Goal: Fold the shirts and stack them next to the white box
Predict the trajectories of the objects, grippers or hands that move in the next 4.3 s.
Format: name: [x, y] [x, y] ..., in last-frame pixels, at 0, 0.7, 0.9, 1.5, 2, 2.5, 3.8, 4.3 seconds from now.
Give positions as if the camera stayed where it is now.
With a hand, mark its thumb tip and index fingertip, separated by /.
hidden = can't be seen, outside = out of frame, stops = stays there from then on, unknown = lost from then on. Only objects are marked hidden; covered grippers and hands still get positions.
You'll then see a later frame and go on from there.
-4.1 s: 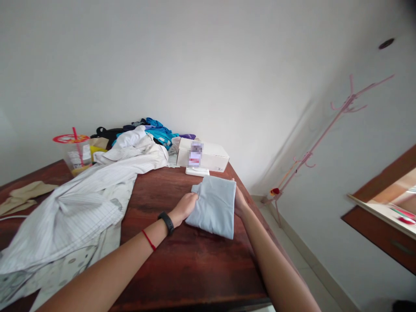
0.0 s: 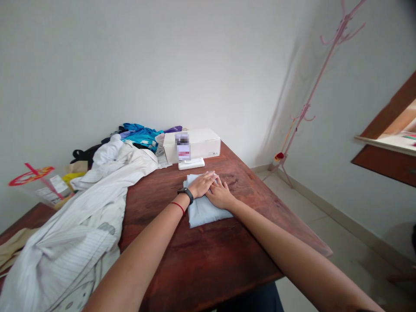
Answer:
light blue folded shirt: [207, 206] [206, 205] [206, 205] [211, 196] [215, 188] [222, 173] [222, 168] [222, 168]
left hand: [214, 180]/[218, 178] [214, 183]/[214, 177] [214, 184]/[214, 177] [214, 180]/[215, 173] [199, 192]/[200, 180] [177, 214]/[181, 204] [178, 217]/[184, 215] [178, 216]/[185, 212]

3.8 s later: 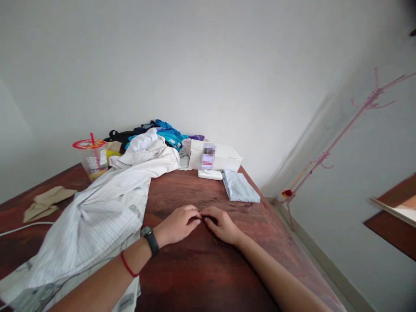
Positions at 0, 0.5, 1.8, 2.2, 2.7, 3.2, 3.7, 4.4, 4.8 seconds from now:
left hand: [199, 220]/[203, 220] [201, 219]/[207, 217] [199, 213]/[202, 218] [198, 211]/[201, 217] [198, 213]/[200, 219] [198, 214]/[200, 220] [199, 214]/[202, 220] [200, 215]/[203, 222] [202, 215]/[204, 218]
right hand: [207, 219]/[199, 217] [209, 218]/[203, 218] [204, 231]/[198, 220] [204, 230]/[197, 218] [204, 229]/[197, 220] [204, 229]/[197, 220] [205, 230]/[197, 220] [206, 230]/[198, 221] [207, 225]/[201, 219]

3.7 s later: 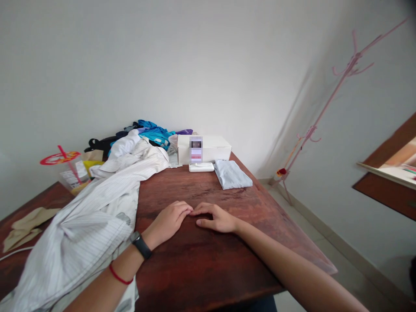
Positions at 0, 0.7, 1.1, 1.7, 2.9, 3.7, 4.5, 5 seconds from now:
white pinstriped shirt: [94, 217] [94, 217] [94, 217] [94, 217] [202, 244] [202, 244] [203, 247] [203, 243]
left hand: [190, 210]/[194, 215] [192, 210]/[196, 216] [194, 211]/[197, 212] [180, 196]/[180, 193] [241, 270]/[242, 230] [169, 202]/[161, 217] [171, 206]/[164, 217] [166, 204]/[160, 215]
right hand: [196, 224]/[188, 217] [199, 224]/[190, 217] [199, 220]/[193, 215] [200, 213]/[196, 213] [209, 192]/[203, 191] [199, 246]/[188, 219] [200, 219]/[201, 224] [261, 167]/[261, 169]

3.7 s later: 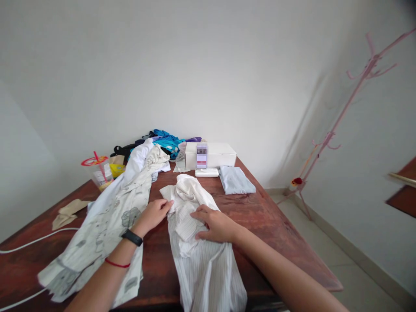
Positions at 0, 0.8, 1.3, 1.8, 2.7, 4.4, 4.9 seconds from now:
white pinstriped shirt: [202, 243] [201, 245] [200, 240] [202, 241] [202, 241] [176, 246] [172, 246]
left hand: [173, 201]/[167, 213] [175, 205]/[169, 214] [172, 203]/[166, 211] [170, 199]/[169, 200] [177, 215]/[178, 207] [156, 273]/[168, 255] [137, 224]/[131, 212]
right hand: [197, 241]/[189, 216] [199, 216]/[200, 222] [261, 173]/[262, 175] [235, 177]/[248, 165] [218, 197]/[218, 200] [208, 217]/[205, 209] [221, 213]/[218, 208]

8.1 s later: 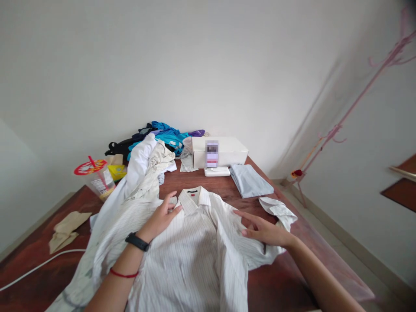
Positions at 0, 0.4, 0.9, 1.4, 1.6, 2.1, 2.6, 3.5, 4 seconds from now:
white pinstriped shirt: [192, 253] [205, 269] [219, 280] [221, 288] [223, 292] [223, 293] [230, 302] [231, 281] [229, 279]
left hand: [181, 205]/[177, 193] [183, 207]/[182, 198] [186, 211]/[185, 204] [199, 247]/[189, 245] [187, 240]/[183, 256] [180, 239]/[176, 239] [173, 244]/[157, 243] [157, 237]/[156, 229] [236, 243]/[231, 216]
right hand: [242, 232]/[234, 212] [282, 264]/[272, 234] [315, 268]/[317, 266] [272, 238]/[275, 234] [277, 238]/[278, 237] [286, 242]/[285, 243] [298, 230]/[294, 229] [278, 214]/[276, 211] [254, 248]/[246, 228]

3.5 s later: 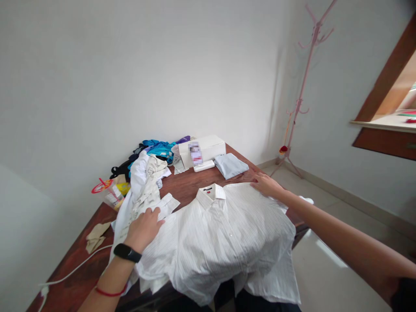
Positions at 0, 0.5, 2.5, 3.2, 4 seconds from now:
left hand: [161, 220]/[160, 216] [220, 211]/[215, 195] unknown
right hand: [251, 183]/[251, 182] [233, 211]/[228, 200] [236, 210]/[226, 204] [237, 221]/[232, 222] [234, 204]/[230, 194]

